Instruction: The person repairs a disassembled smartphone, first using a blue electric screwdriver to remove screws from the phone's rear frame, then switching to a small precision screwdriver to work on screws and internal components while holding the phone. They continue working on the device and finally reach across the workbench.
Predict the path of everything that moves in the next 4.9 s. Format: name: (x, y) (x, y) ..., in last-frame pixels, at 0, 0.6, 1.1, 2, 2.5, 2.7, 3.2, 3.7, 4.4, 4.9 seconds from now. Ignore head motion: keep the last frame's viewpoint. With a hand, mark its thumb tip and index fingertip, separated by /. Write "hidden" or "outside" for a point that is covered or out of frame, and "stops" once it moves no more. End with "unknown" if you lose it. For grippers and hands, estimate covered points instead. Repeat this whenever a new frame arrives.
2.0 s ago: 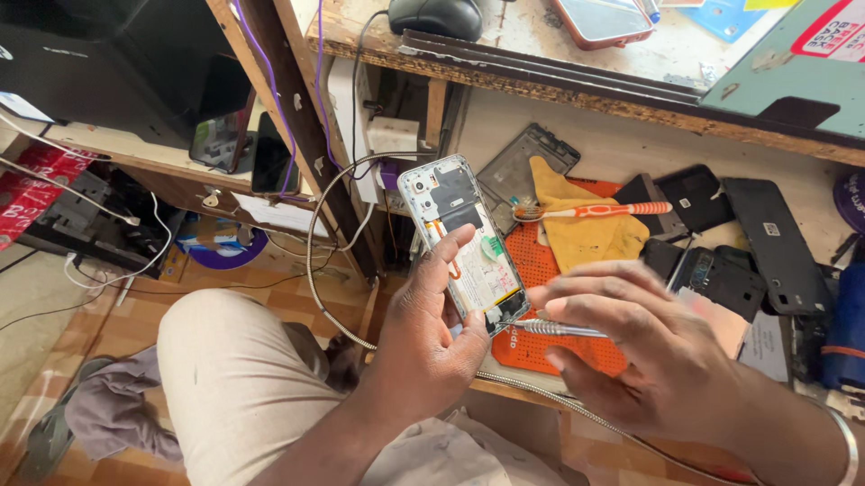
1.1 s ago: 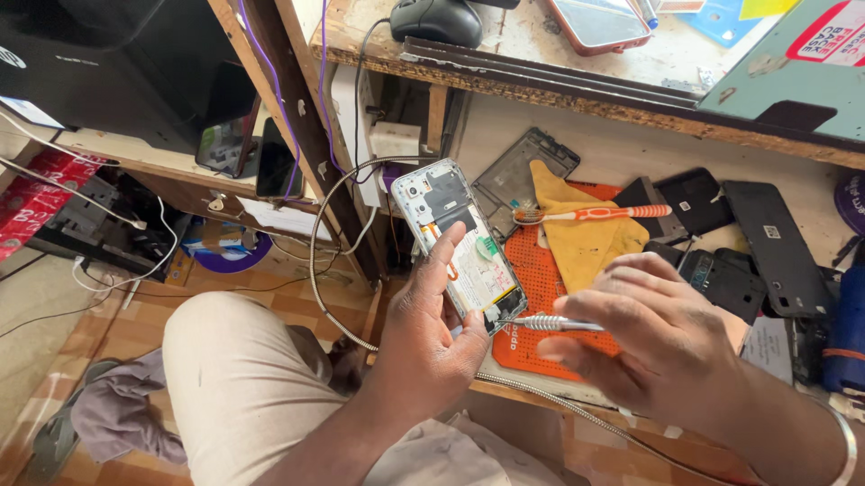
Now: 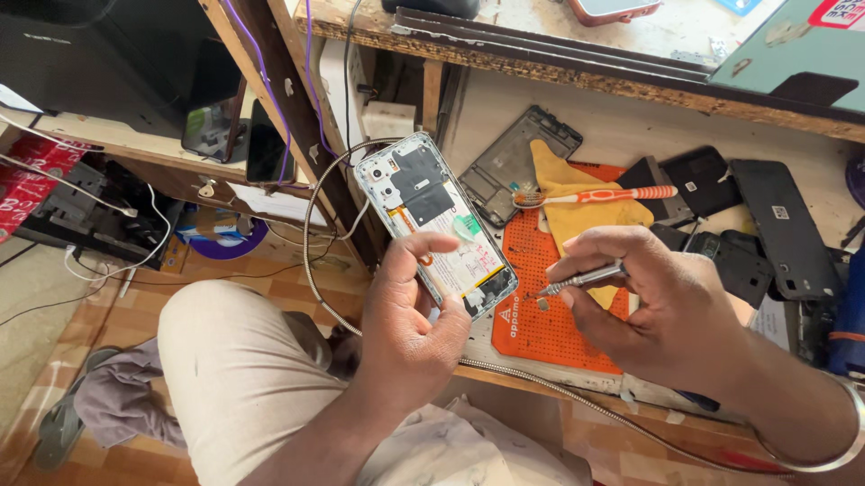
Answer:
opened smartphone with exposed battery: (437, 225) (479, 255) (483, 255) (484, 257) (482, 256) (482, 256) (504, 279) (521, 301) (522, 302) (525, 318)
silver precision screwdriver: (587, 278) (609, 293) (607, 296) (607, 296) (601, 296) (601, 297) (641, 254) (657, 235) (644, 228) (633, 232)
left hand: (455, 299)/(453, 245) (511, 322)/(508, 291) (507, 316)/(505, 304) (514, 319)/(513, 305) (511, 316)/(510, 302) (509, 316)/(506, 302) (508, 336)/(513, 324) (511, 354)/(514, 346) (512, 357)/(514, 349) (513, 365)/(516, 358)
right hand: (572, 295)/(580, 245) (600, 307)/(629, 259) (598, 314)/(621, 263) (598, 313)/(623, 261) (591, 314)/(614, 261) (593, 314)/(616, 264) (623, 269)/(674, 218) (635, 250)/(691, 196) (620, 242)/(681, 184) (606, 249)/(639, 189)

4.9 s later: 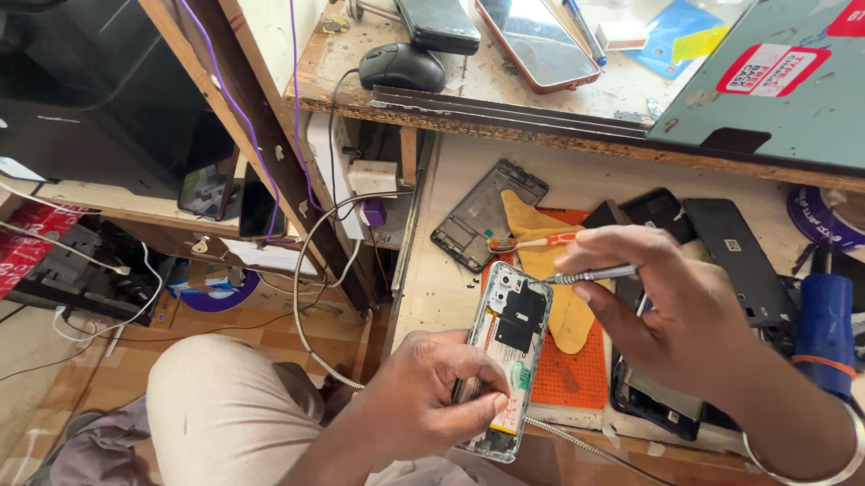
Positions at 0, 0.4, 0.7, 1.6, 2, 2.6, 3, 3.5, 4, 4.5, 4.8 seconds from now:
opened smartphone with exposed battery: (506, 359) (502, 357) (502, 358) (506, 361) (486, 334) (486, 333) (486, 334) (485, 334) (500, 361) (502, 366) (500, 371)
silver precision screwdriver: (592, 275) (588, 271) (584, 271) (593, 279) (586, 333) (579, 343) (584, 343) (581, 343) (587, 306) stops
left hand: (497, 406)/(500, 399) (497, 402)/(498, 395) (496, 402)/(498, 395) (500, 407)/(504, 398) (495, 377)/(493, 365) (496, 375)/(495, 363) (498, 375)/(497, 365) (497, 374)/(494, 362) (480, 396)/(494, 387) (482, 400)/(499, 393) (480, 404)/(496, 397)
right hand: (571, 291)/(592, 237) (562, 293)/(584, 250) (560, 291)/(580, 246) (572, 290)/(590, 254) (578, 351)/(588, 301) (566, 362)/(575, 310) (569, 358)/(583, 309) (565, 360)/(582, 311) (576, 316)/(601, 272) (561, 314)/(598, 266) (554, 325)/(579, 273)

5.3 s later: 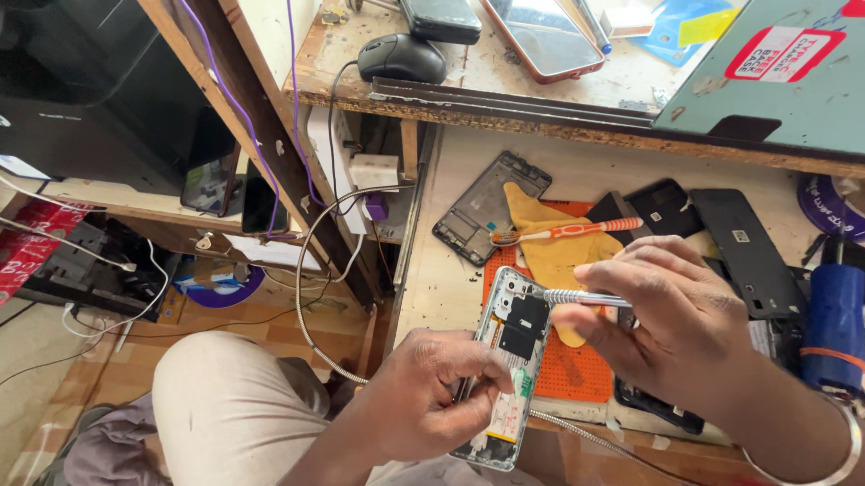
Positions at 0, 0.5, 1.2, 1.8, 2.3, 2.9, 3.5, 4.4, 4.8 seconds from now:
opened smartphone with exposed battery: (504, 364) (502, 366) (503, 366) (483, 325) (424, 277) (466, 297) (482, 311) (461, 291) (456, 289)
silver precision screwdriver: (588, 298) (585, 295) (578, 301) (634, 280) (563, 337) (589, 305) (578, 319) (585, 338) (562, 335)
left hand: (483, 397)/(500, 392) (483, 398)/(500, 394) (485, 398)/(503, 395) (464, 354)/(477, 345) (438, 323)/(436, 295) (475, 359)/(484, 333) (497, 371)/(497, 356) (469, 356)/(480, 303) (466, 353)/(477, 294)
right hand: (557, 313)/(578, 267) (561, 311)/(578, 261) (553, 322)/(573, 268) (588, 302)/(613, 249) (561, 361)/(539, 295) (584, 328)/(582, 262) (579, 341)/(580, 278) (573, 357)/(585, 296) (553, 351)/(564, 300)

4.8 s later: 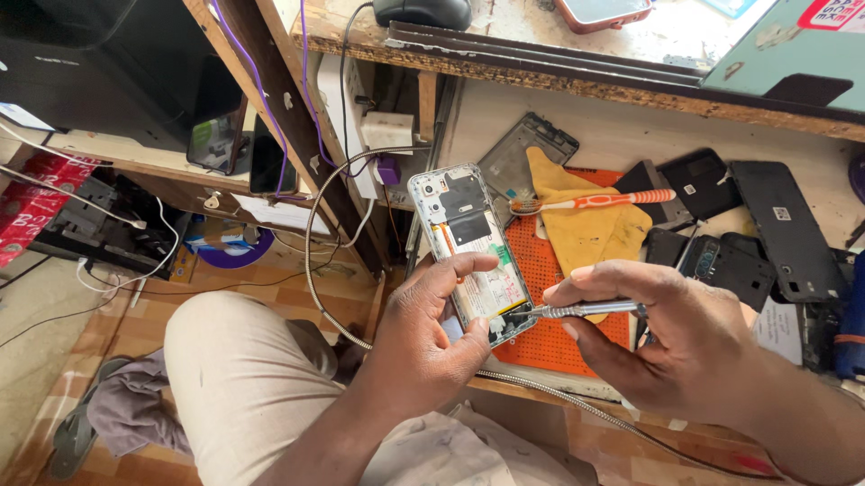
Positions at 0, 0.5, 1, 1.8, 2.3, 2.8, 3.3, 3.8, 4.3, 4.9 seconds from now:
opened smartphone with exposed battery: (470, 257) (472, 255) (468, 254) (467, 253) (468, 253) (469, 254) (436, 238) (440, 245) (474, 263) (476, 262)
silver precision screwdriver: (584, 309) (577, 311) (572, 316) (571, 304) (570, 307) (570, 309) (601, 250) (597, 239) (599, 271) (593, 280)
left hand: (478, 324)/(492, 263) (478, 325)/(492, 261) (479, 319)/(489, 258) (476, 319)/(487, 258) (476, 319)/(487, 259) (476, 322)/(487, 260) (456, 309)/(454, 253) (460, 307)/(464, 267) (500, 319)/(499, 301) (496, 322)/(492, 310)
right hand: (571, 325)/(589, 271) (572, 328)/(579, 275) (558, 338)/(560, 286) (551, 332)/(562, 279) (552, 334)/(560, 282) (557, 333)/(560, 280) (580, 269)/(594, 232) (585, 255)/(594, 213) (595, 291)/(602, 243) (591, 305)/(596, 250)

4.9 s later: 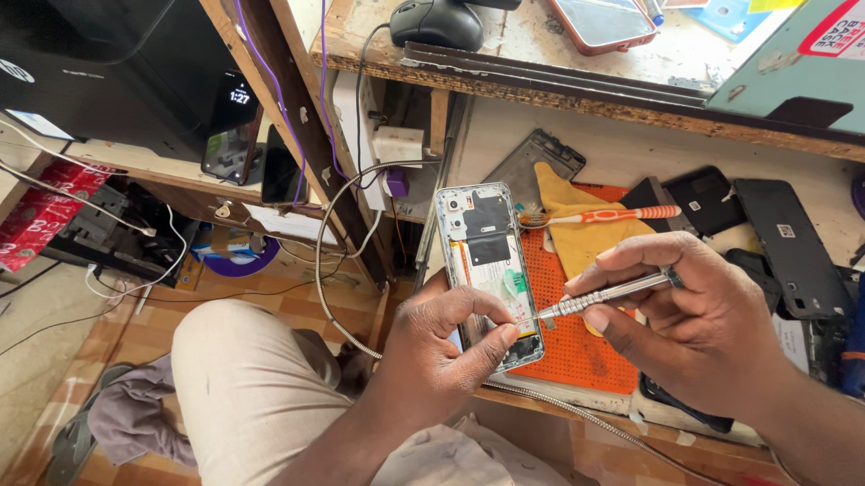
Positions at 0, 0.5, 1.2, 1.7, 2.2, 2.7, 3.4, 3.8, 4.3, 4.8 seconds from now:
opened smartphone with exposed battery: (489, 275) (493, 277) (494, 291) (517, 355) (521, 359) stops
silver precision screwdriver: (605, 294) (606, 296) (631, 286) (623, 302) (611, 304) (611, 302) (623, 295) stops
left hand: (509, 335)/(505, 323) (511, 330)/(509, 320) (510, 334)/(492, 253) (495, 358)/(520, 263) (496, 363)/(518, 258) (502, 362)/(522, 259) (501, 366)/(524, 258) stops
right hand: (603, 319)/(608, 265) (605, 316)/(613, 263) (617, 298)/(630, 240) (615, 319)/(647, 262) (596, 323)/(632, 271) (591, 321)/(610, 268) (597, 315)/(622, 261) (597, 314)/(622, 264) (605, 314)/(630, 257) (604, 317)/(627, 259)

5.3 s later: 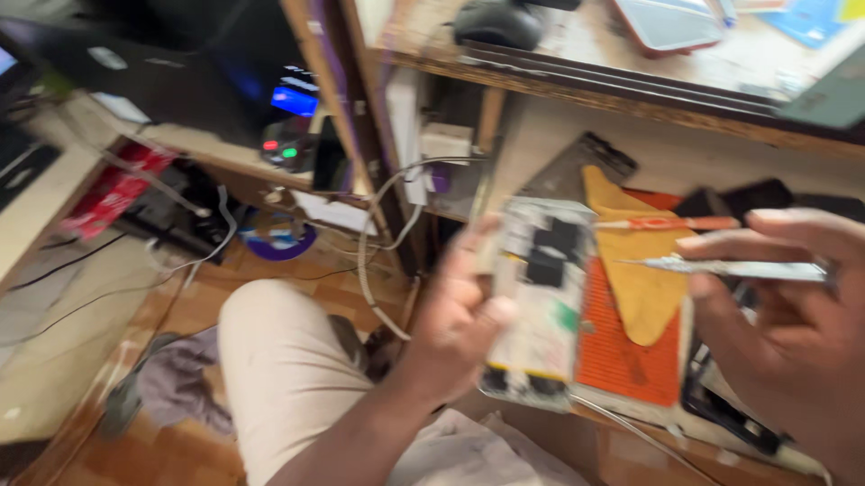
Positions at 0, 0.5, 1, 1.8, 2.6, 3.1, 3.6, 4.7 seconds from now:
opened smartphone with exposed battery: (538, 302) (476, 251) (475, 253) (483, 254) (534, 289) (511, 271) (498, 259) (503, 258)
silver precision screwdriver: (730, 269) (664, 268) (622, 310) (663, 296) (656, 316) (660, 331) (638, 334) (612, 337)
left hand: (510, 310)/(503, 219) (478, 296)/(433, 203) (476, 291)/(440, 203) (487, 291)/(436, 206) (544, 332)/(545, 319) (519, 324)/(524, 270) (508, 313)/(506, 255) (509, 312)/(511, 251)
right hand: (691, 281)/(732, 224) (648, 289)/(665, 231) (617, 331)/(617, 279) (653, 316)/(671, 279) (655, 336)/(674, 297) (650, 344)/(676, 305) (632, 348)/(649, 312) (614, 364)/(615, 319)

